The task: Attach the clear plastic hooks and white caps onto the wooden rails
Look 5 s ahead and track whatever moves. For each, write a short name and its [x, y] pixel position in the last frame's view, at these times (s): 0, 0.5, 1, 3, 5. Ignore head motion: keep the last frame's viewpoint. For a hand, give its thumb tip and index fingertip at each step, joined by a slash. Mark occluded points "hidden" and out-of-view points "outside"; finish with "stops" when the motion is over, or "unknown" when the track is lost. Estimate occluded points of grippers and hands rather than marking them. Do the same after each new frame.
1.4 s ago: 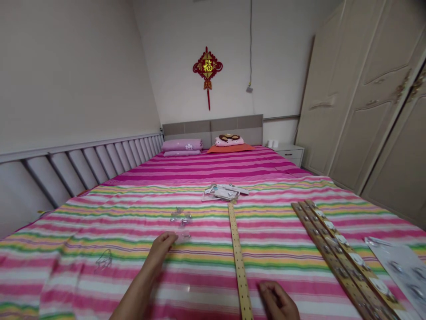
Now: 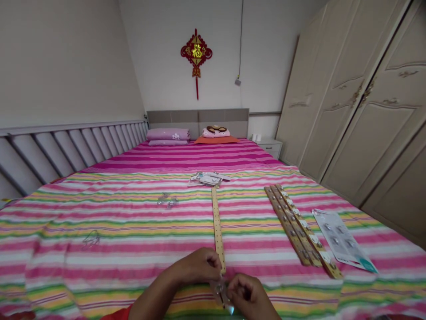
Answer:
clear plastic adhesive hook: [221, 290] [222, 259] [221, 261] [221, 263] hidden
left hand: [217, 278]/[220, 277] [215, 249]/[216, 249] [214, 257]/[216, 256] [216, 260]/[218, 254] [162, 206]/[163, 211]
right hand: [227, 288]/[230, 296] [231, 260]/[233, 269] [226, 261]/[229, 268] [225, 256]/[232, 264] [224, 234]/[227, 244]

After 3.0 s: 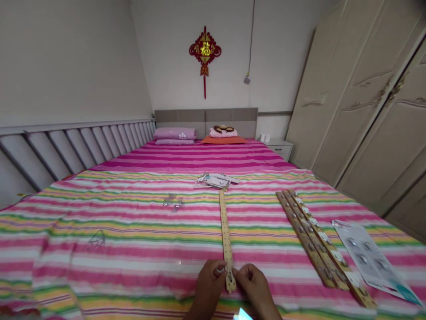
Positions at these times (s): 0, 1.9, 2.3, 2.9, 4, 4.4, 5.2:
clear plastic adhesive hook: hidden [170, 203] [182, 216] [213, 250] [217, 257] [226, 246] [225, 246]
clear plastic adhesive hook: hidden [168, 205] [178, 220] [205, 259] [206, 272] [179, 239] [177, 235]
left hand: [224, 271]/[226, 264] [168, 208]/[168, 213] unknown
right hand: [234, 267]/[242, 277] [234, 243]/[236, 253] [233, 242]/[237, 253] [223, 244]/[218, 235] [223, 245]/[224, 251] [233, 238]/[232, 243] [233, 238]/[231, 243]

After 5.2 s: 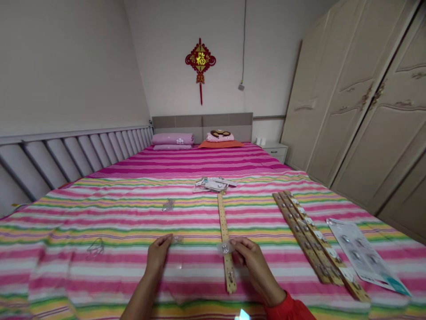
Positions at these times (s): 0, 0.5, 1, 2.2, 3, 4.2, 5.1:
left hand: [173, 237]/[172, 235] [202, 244]/[204, 247] [219, 254]/[219, 259] [221, 252]/[218, 253] [224, 242]/[221, 243] [225, 244]/[221, 246] [222, 243]/[219, 247]
right hand: [232, 239]/[231, 245] [228, 243]/[226, 246] [230, 249]/[227, 249] [229, 251]/[228, 255] [232, 243]/[235, 248] [232, 243]/[236, 249] [231, 238]/[236, 248]

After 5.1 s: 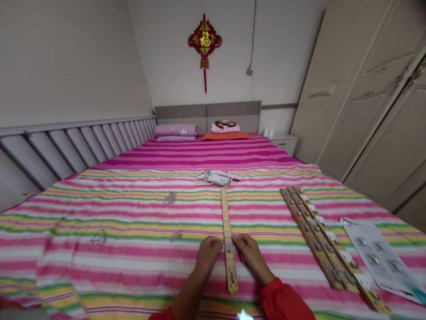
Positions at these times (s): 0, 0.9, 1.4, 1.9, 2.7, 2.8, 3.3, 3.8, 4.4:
clear plastic adhesive hook: [176, 236] [176, 233] [217, 251] [230, 250] [229, 224] [228, 224] [227, 226] stops
left hand: [224, 240]/[221, 244] [176, 232]/[175, 235] [211, 246]/[208, 244] [229, 243]/[223, 243] [227, 222]/[223, 223] [227, 222]/[223, 223] [225, 225]/[224, 225] stops
right hand: [233, 236]/[239, 245] [241, 237]/[242, 243] [230, 248]/[230, 250] [237, 248]/[238, 252] [233, 225]/[235, 229] stops

